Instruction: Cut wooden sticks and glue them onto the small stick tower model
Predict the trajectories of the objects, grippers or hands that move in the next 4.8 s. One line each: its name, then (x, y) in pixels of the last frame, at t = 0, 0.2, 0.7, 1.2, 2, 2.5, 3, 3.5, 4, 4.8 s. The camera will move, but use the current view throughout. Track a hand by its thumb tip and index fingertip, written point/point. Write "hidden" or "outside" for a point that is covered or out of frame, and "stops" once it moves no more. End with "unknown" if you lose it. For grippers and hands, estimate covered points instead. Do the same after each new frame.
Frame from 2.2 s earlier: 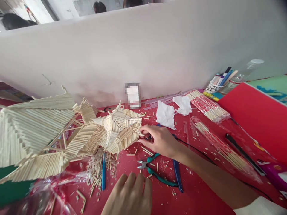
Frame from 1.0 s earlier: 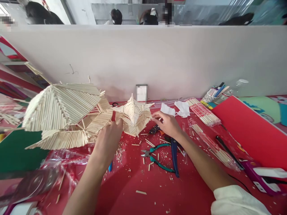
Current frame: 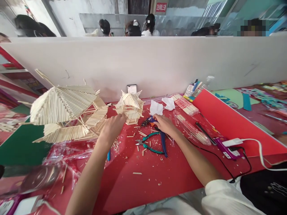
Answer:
blue hot glue gun: (150, 121) (150, 121) (150, 121) (153, 118) (152, 119) (154, 120) (153, 116) (153, 119) (159, 120) (159, 120)
green-handled cutting pliers: (148, 143) (148, 143) (148, 143) (148, 143) (148, 143) (148, 143) (148, 143) (148, 143) (148, 143) (159, 133)
left hand: (118, 121)/(123, 119) (119, 121)/(123, 118) (123, 135)/(127, 136) (134, 132)/(137, 132) (132, 143)/(136, 140) (135, 142)/(136, 140) (131, 144)/(135, 144) (127, 140)/(130, 139) (125, 139)/(129, 138) (143, 153)/(144, 147)
right hand: (155, 122)/(153, 119) (158, 122)/(155, 119) (160, 119)/(157, 117) (161, 120)/(158, 118) (163, 124)/(157, 118) (164, 125)/(159, 119) (164, 123)/(160, 117) (161, 124)/(159, 118) (157, 134)/(154, 134) (165, 127)/(162, 128)

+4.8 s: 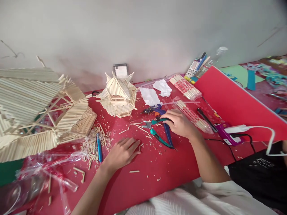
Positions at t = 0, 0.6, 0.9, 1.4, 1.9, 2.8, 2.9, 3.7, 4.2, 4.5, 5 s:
green-handled cutting pliers: (157, 128) (149, 135) (148, 136) (147, 133) stops
short wooden stick piece: (141, 145) (142, 144) (141, 145) (136, 143) (135, 141) (132, 140) (130, 140) (128, 137) (123, 134) (124, 133) (125, 137)
left hand: (139, 151)/(140, 143) (138, 148)/(139, 148) (137, 148)/(138, 148) (135, 143)/(134, 144) (133, 142)/(132, 142) (131, 139)/(130, 141) (130, 138)/(129, 139) (127, 139)/(130, 139) (122, 136)/(124, 137) (122, 135)/(123, 136) (125, 138)/(126, 139)
right hand: (163, 119)/(160, 120) (160, 125)/(157, 127) (154, 130)/(155, 128) (138, 142)/(143, 142) (140, 138)/(143, 143) (144, 131)/(142, 134) (143, 132)/(140, 135) (137, 143)/(129, 139) (140, 142)/(131, 130) (141, 142)/(133, 137) (140, 140)/(146, 145)

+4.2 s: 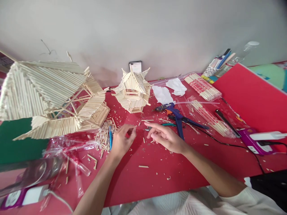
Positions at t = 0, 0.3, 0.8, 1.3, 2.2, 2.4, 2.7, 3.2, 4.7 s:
blue hot glue gun: (168, 108) (168, 108) (168, 108) (168, 108) (168, 108) (168, 108) (168, 108) (168, 106) (167, 116)
short wooden stick piece: (135, 127) (135, 127) (136, 131) (139, 130) (147, 131) (145, 130) (141, 123) (143, 112) (139, 113)
left hand: (134, 129)/(135, 130) (133, 129)/(134, 130) (137, 132)/(136, 133) (139, 130)/(135, 129) (144, 137)/(149, 131) (143, 135)/(148, 130) (136, 132)/(142, 129) (138, 120)/(146, 117) (136, 119)/(140, 119)
right hand: (152, 136)/(143, 124) (153, 137)/(146, 131) (152, 135)/(158, 140) (152, 136)/(144, 130) (150, 136)/(144, 135) (149, 138)/(142, 135) (168, 116)/(167, 115) (168, 108)/(175, 110) (163, 118)/(163, 116)

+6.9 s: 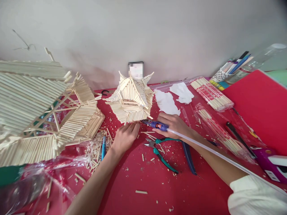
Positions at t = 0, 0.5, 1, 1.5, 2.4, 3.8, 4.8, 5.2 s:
blue hot glue gun: (157, 125) (157, 125) (160, 126) (164, 125) (162, 124) (160, 124) stops
left hand: (135, 128)/(140, 125) (136, 128)/(139, 127) (135, 127)/(139, 125) (134, 128)/(140, 123) (137, 124)/(134, 127) (138, 126)/(137, 128) stops
right hand: (153, 129)/(158, 126) (153, 128)/(159, 125) (155, 128)/(160, 125) (160, 127)/(164, 124) (158, 127)/(161, 125) (154, 128)/(159, 126) stops

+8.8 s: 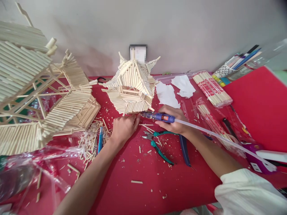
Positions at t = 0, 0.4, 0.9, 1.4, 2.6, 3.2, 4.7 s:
blue hot glue gun: (162, 118) (173, 110) (178, 113) (177, 112) (176, 114) (176, 115) (174, 114)
left hand: (136, 117)/(132, 122) (138, 116)/(132, 122) (130, 131)/(137, 132) (154, 144)/(151, 146) (159, 140)/(141, 153) (131, 119)/(126, 123) (129, 121)/(128, 122)
right hand: (155, 121)/(160, 117) (168, 116)/(173, 107) (174, 116)/(175, 111) (174, 114)/(175, 110) (172, 118)/(172, 113) (180, 116)/(171, 112) (182, 113)/(170, 110)

